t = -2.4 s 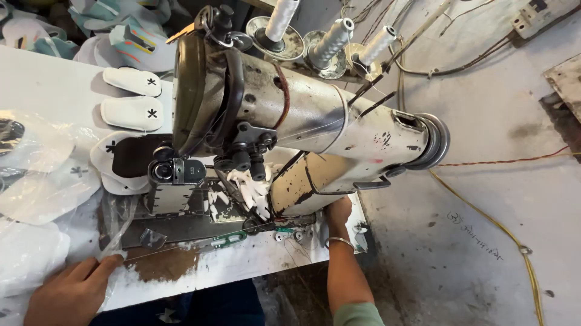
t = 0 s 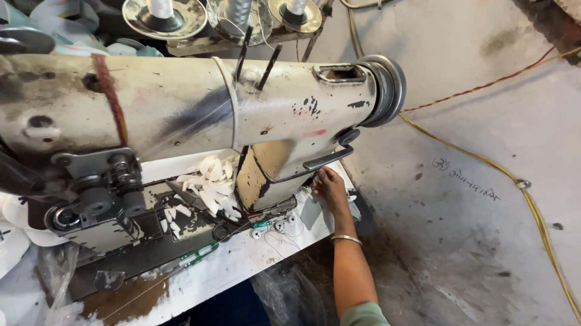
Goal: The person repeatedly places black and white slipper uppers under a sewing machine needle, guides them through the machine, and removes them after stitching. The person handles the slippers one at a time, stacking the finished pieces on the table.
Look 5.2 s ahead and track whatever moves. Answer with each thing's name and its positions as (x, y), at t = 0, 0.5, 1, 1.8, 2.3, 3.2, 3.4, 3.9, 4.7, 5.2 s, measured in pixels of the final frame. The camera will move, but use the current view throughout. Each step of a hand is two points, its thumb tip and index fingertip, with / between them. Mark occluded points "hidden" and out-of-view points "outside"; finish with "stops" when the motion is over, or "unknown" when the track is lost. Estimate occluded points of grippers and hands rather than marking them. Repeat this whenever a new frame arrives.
small bobbin of white thread: hidden hidden hidden outside outside (83, 272) (75, 223) (80, 216) hidden hidden
green thread snips: (195, 256) (195, 256) (195, 256) (195, 256) (191, 267) (189, 243) (188, 239) (194, 233) (201, 237) (201, 237)
right hand: (320, 169)/(316, 168) (303, 203)/(312, 191) (246, 284)/(254, 288) (220, 278)/(223, 262) (179, 284)/(179, 282) (172, 257)/(180, 238) (177, 250)/(181, 233) (181, 243)/(189, 228) (386, 49)/(393, 50) (376, 128)/(369, 116)

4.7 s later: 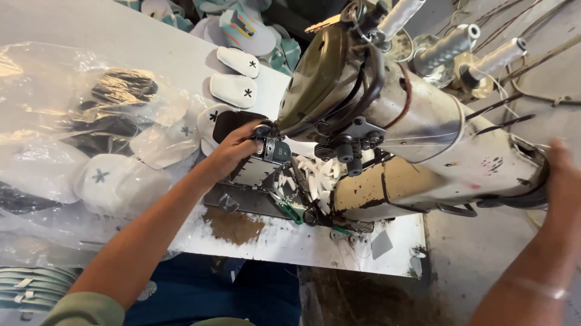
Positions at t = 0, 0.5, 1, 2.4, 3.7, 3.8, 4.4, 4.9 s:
metal bobbin cover: (228, 203) (228, 203) hidden hidden (251, 145) (250, 146) (261, 151) (261, 151)
black and white slipper upper: (236, 124) (236, 124) (236, 124) (236, 124) (236, 124) (236, 124) (236, 124) (254, 124)
left hand: (259, 145)/(266, 137) (256, 138)/(265, 142) (249, 163)/(252, 140) (253, 179)/(253, 156) (245, 142)/(249, 136) (243, 142)/(248, 137) (237, 137)/(203, 114) (247, 138)/(241, 119)
right hand: (554, 146)/(555, 149) (492, 204)/(487, 191) (520, 214)/(512, 208) (247, 208)/(252, 199) (270, 220)/(274, 225) (269, 221)/(274, 225) (271, 220)/(275, 227) (275, 218)/(279, 224)

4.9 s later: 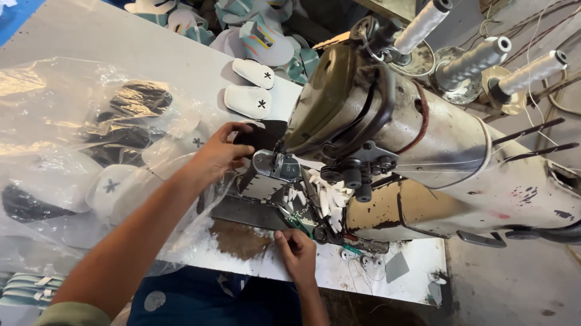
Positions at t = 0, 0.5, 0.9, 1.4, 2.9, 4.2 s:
black and white slipper upper: (260, 135) (245, 157) (233, 183) (232, 185) (253, 150) (253, 150)
left hand: (251, 150)/(247, 130) (246, 177)/(252, 158) (242, 212)/(238, 191) (241, 222)/(236, 202) (211, 214)/(211, 195) (220, 277)/(228, 261)
right hand: (278, 233)/(282, 240) (278, 236)/(279, 242) (271, 192)/(297, 173) (285, 175)/(284, 176) (368, 252)/(369, 258) (239, 298)/(251, 276)

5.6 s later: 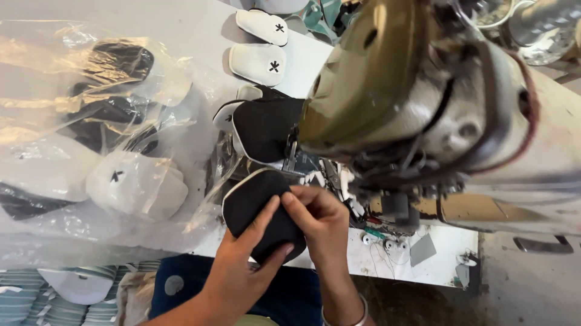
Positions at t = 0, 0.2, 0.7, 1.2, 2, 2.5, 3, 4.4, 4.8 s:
black and white slipper upper: (263, 216) (268, 180) (259, 157) (256, 128) (229, 122) (235, 137) (249, 154) (241, 83) (255, 138)
left hand: (289, 253)/(280, 201) (293, 222)/(273, 167) (267, 204)/(274, 153) (264, 179)/(278, 129) (267, 174)/(252, 133) (236, 170)/(227, 148) (268, 204)/(265, 183) (286, 139)/(283, 105) (300, 156)/(290, 133)
right hand: (291, 198)/(296, 194) (297, 174)/(317, 185) (287, 201)/(305, 205) (286, 182)/(304, 189) (288, 172)/(308, 185) (296, 167)/(311, 187) (289, 179)/(307, 191) outside (571, 270)/(573, 259)

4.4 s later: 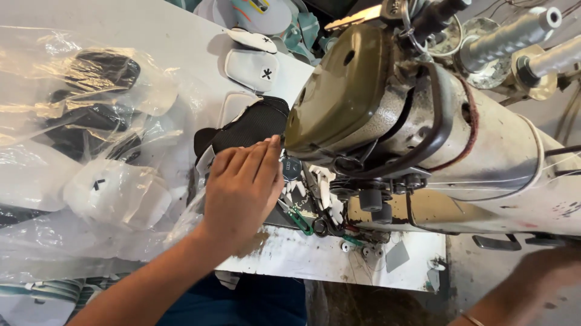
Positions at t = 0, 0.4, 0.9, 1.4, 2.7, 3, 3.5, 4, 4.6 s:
green thread snips: (298, 218) (298, 218) (300, 221) (294, 195) (284, 289) (322, 277) (279, 270) (286, 259) (294, 248)
black and white slipper upper: (251, 131) (257, 139) (261, 147) stops
left hand: (276, 164)/(275, 135) (289, 181)/(281, 161) (275, 176)/(273, 170) (272, 180)/(272, 177) (272, 253)/(277, 242) (260, 247)/(264, 241) (258, 255)/(262, 245) (255, 257)/(259, 255) (269, 184)/(266, 168)
right hand: outside (514, 277)/(516, 268) (293, 223)/(297, 213) (287, 202)/(296, 185) (274, 286)/(268, 280) (328, 283)/(314, 276) (269, 272)/(276, 260) (287, 266)/(281, 253) (294, 185)/(294, 178)

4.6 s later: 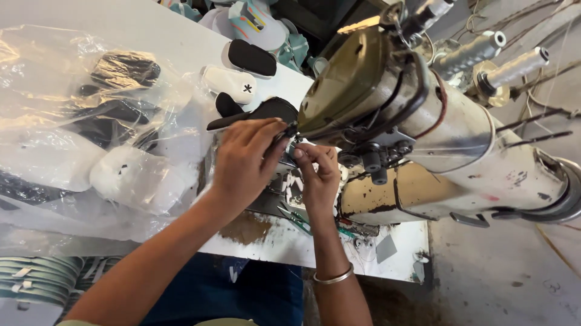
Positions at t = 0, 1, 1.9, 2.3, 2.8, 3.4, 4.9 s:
left hand: (282, 143)/(281, 128) (275, 144)/(278, 126) (276, 144)/(277, 127) (280, 146)/(282, 132) (282, 148)/(284, 137) (252, 168)/(252, 158) (281, 145)/(284, 125)
right hand: (297, 154)/(297, 149) (302, 151)/(301, 150) (301, 150)/(302, 149) (300, 151)/(301, 146) (297, 150)/(299, 145) (283, 178)/(286, 171) (453, 206)/(467, 219)

